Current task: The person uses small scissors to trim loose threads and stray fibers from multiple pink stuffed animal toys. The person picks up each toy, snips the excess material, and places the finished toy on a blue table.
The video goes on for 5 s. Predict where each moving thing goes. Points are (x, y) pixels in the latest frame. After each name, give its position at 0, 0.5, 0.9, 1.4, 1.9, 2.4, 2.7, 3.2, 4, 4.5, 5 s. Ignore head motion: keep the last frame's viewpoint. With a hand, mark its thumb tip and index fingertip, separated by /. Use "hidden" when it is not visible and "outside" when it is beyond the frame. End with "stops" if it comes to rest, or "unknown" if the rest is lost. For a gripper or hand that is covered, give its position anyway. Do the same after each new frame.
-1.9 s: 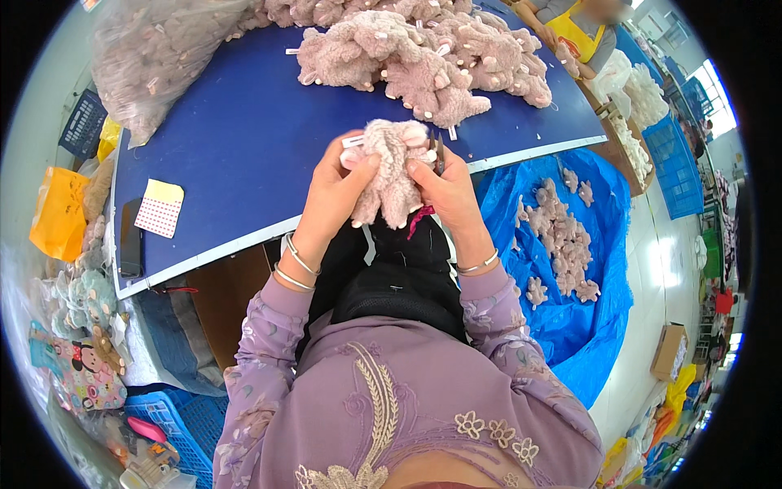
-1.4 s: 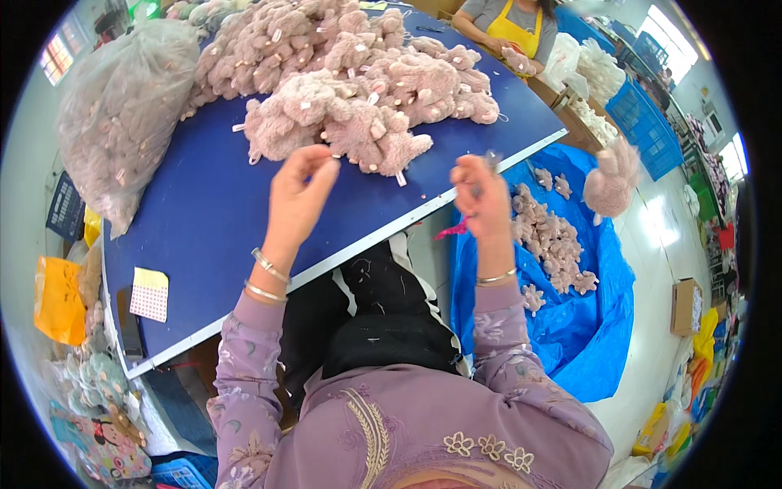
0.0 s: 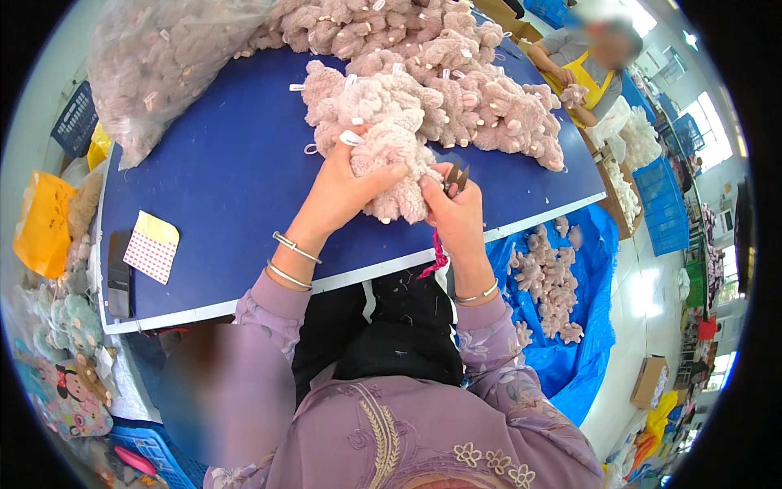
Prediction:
small thread snips with pink cord: (455, 181) (416, 195) (468, 161) (400, 186) (475, 180) (491, 182) (433, 185) (474, 186) (425, 198) (423, 179) (421, 185)
pink plush toy: (393, 169) (383, 168) (386, 166) (383, 168) (411, 157) (391, 159) (381, 156) stops
left hand: (388, 159)/(377, 133) (380, 158)/(378, 136) (377, 152)/(372, 131) (382, 157)/(371, 139) (392, 167)/(380, 122) (363, 139)/(381, 131) (367, 143)/(380, 131) (366, 140)/(378, 127) (385, 156)/(386, 127) stops
right hand: (424, 178)/(422, 173) (396, 195)/(399, 182) (440, 164)/(433, 172) (398, 196)/(411, 191) (447, 186)/(449, 176) (460, 174)/(457, 174) (405, 182)/(414, 165) (431, 181)/(436, 173) (416, 207)/(424, 206) (414, 188)/(428, 190) (411, 193)/(424, 192)

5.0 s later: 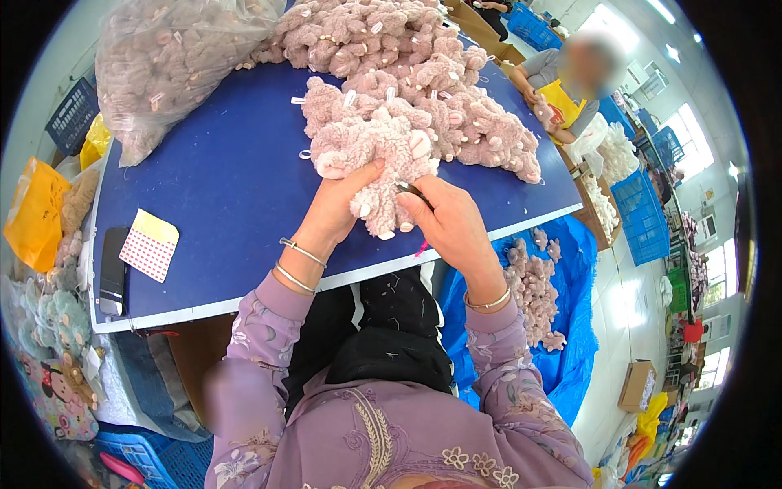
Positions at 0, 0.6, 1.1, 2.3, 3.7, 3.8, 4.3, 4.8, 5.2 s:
small thread snips with pink cord: (413, 191) (464, 222) (518, 259) (541, 192) (440, 213) (443, 213) (470, 217) (497, 221) (520, 215)
pink plush toy: (379, 169) (384, 175) (389, 176) (391, 176) (415, 207) (418, 207) (609, 218) (435, 230) (465, 232)
pink plush toy: hidden hidden hidden hidden (384, 163) (384, 163) (392, 187) (377, 179) (376, 183)
left hand: (381, 164)/(383, 138) (390, 170)/(389, 148) (390, 168)/(387, 144) (385, 163)/(386, 146) (411, 226)/(412, 203) (415, 236)/(412, 229) (369, 208)/(373, 176) (365, 205)/(358, 163) (447, 260)/(438, 206)
right hand: (405, 198)/(415, 197) (426, 191)/(423, 199) (502, 271)/(485, 265) (496, 215)/(489, 220) (429, 217)/(433, 198) (430, 219)/(430, 204) (543, 214)/(532, 203) (487, 220)/(481, 218) (506, 212)/(495, 214)

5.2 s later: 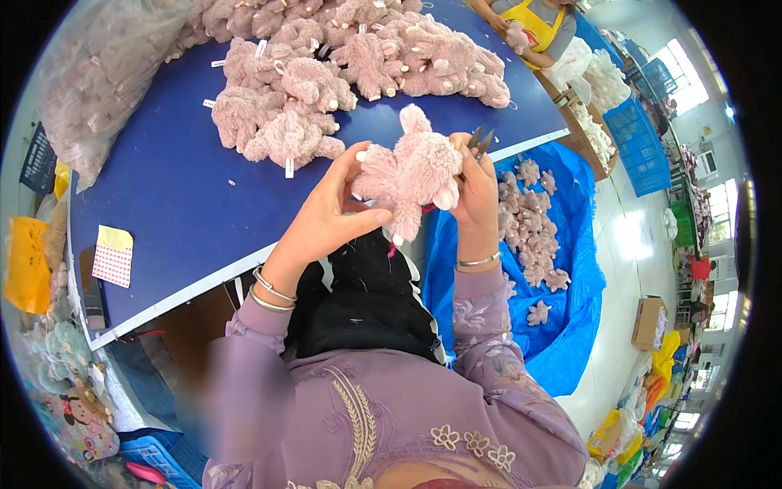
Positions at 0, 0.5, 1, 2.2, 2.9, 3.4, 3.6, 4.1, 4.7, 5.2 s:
small thread snips with pink cord: (479, 144) (434, 157) (416, 232) (367, 180) (395, 193) (374, 205) (372, 200) (386, 195) (403, 190) (418, 177)
pink plush toy: (409, 174) (384, 179) (365, 198) hidden hidden hidden hidden hidden hidden hidden
pink plush toy: (295, 138) (295, 138) (295, 138) (329, 152) (349, 162) (336, 157) (337, 157) (343, 166) (353, 197) (358, 208)
left hand: (387, 210)/(372, 149) (361, 177)/(356, 169) (355, 189)/(347, 166) (314, 186)/(314, 163) (321, 198)/(331, 180) (314, 197)/(318, 184) (314, 198)/(318, 185) (322, 200)/(327, 186) (341, 205)/(345, 168) (337, 193)/(338, 185)
right hand: (460, 143)/(447, 146) (411, 164)/(404, 156) (394, 226)/(392, 206) (350, 178)/(354, 161) (369, 193)/(369, 178) (364, 221)/(376, 210) (355, 217)/(371, 208) (369, 201)/(379, 205) (369, 198)/(381, 170) (510, 165)/(506, 165)

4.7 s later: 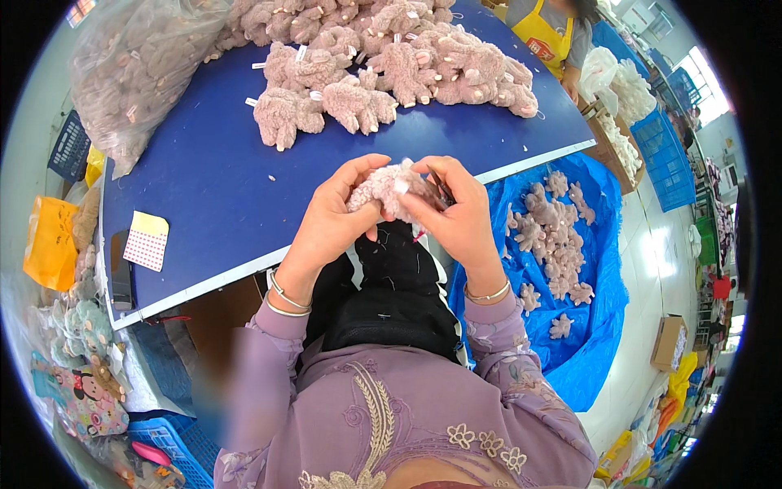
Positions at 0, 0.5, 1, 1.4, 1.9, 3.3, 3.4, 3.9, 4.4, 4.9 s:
small thread snips with pink cord: (440, 189) (454, 179) (466, 170) (540, 172) (504, 175) (473, 208) (466, 208) (466, 213) (495, 209) (492, 201)
pink plush toy: (393, 193) (397, 205) (402, 200) (641, 173) hidden hidden hidden hidden hidden hidden
pink plush toy: hidden hidden (499, 118) (499, 118) (498, 129) (441, 195) (441, 196) (447, 200) (459, 203) (448, 202)
left hand: (381, 201)/(386, 167) (378, 189)/(379, 183) (367, 158)/(372, 144) (405, 164)/(404, 137) (416, 177)/(417, 153) (426, 185)/(434, 170) (427, 187)/(434, 172) (434, 195)/(439, 186) (443, 194)/(446, 195) (400, 174)/(430, 172)
right hand: (409, 196)/(420, 169) (539, 168)/(536, 168) (464, 167)/(455, 162) (531, 163)/(528, 156) (488, 171)/(493, 168) (462, 215)/(472, 212) (458, 216)/(470, 217) (456, 221)/(469, 219) (482, 200)/(482, 190) (477, 201)/(468, 208)

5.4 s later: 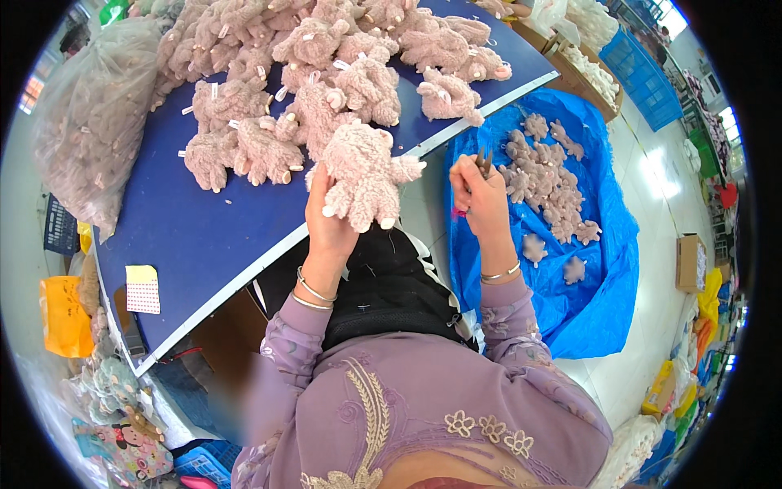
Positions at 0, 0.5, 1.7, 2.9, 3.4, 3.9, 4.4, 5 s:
small thread snips with pink cord: (484, 165) (426, 188) (423, 197) hidden (449, 154) (434, 153) (417, 152) (445, 159)
pink plush toy: (364, 174) (371, 168) (388, 153) (452, 150) hidden hidden hidden hidden
pink plush toy: (320, 115) (320, 115) (320, 115) (320, 115) (317, 110) (353, 135) (351, 175) (345, 176)
left hand: (321, 166)/(346, 145) (334, 159)/(358, 150) (396, 173)/(379, 142) (333, 165)/(345, 161) (335, 156)/(325, 140) (382, 186)/(371, 171) (340, 172)/(344, 139) (330, 167)/(335, 151)
right hand: (464, 158)/(460, 173) (397, 200)/(408, 181) (411, 197)/(412, 184) (501, 144)/(485, 136) (430, 156)/(425, 164) (368, 170)/(376, 138) (388, 176)/(378, 171) (405, 164)/(406, 161)

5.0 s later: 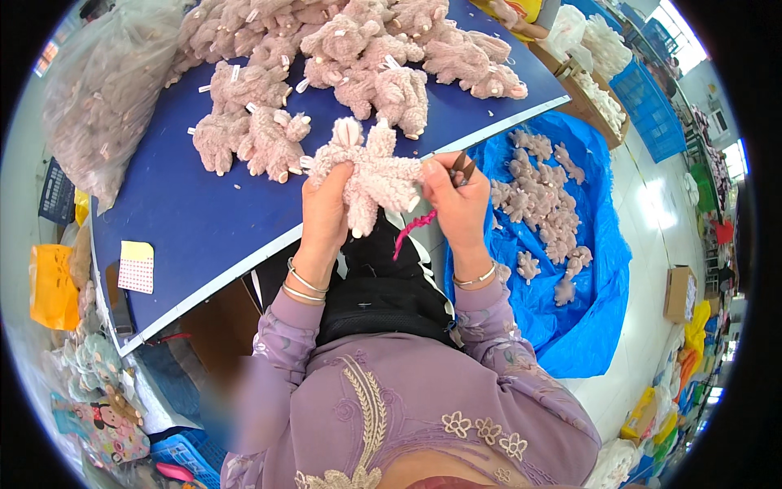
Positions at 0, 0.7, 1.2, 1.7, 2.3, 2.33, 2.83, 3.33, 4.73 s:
small thread snips with pink cord: (461, 170) (431, 174) (408, 177) (436, 182) hidden hidden hidden (405, 183) (444, 159)
pink plush toy: (367, 174) (365, 176) (371, 180) (398, 205) (624, 221) (610, 228) hidden hidden hidden
pink plush toy: (401, 99) (401, 99) (401, 99) (401, 99) (399, 96) (398, 96) (360, 163) (361, 176) (373, 176)
left hand: (347, 165)/(353, 149) (360, 166)/(361, 153) (369, 169)/(370, 156) (392, 189)/(394, 178) (376, 167)/(381, 170) (375, 166)/(380, 166) (354, 154)/(356, 140) (347, 166)/(353, 150) (344, 178)/(343, 156)
right hand: (422, 170)/(423, 167) (432, 157)/(428, 165) (399, 185)/(420, 188) (416, 191)/(415, 174) (402, 126)/(421, 112) (402, 125)/(418, 112) (408, 190)/(408, 165) (392, 194)/(408, 189) (420, 170)/(416, 162)

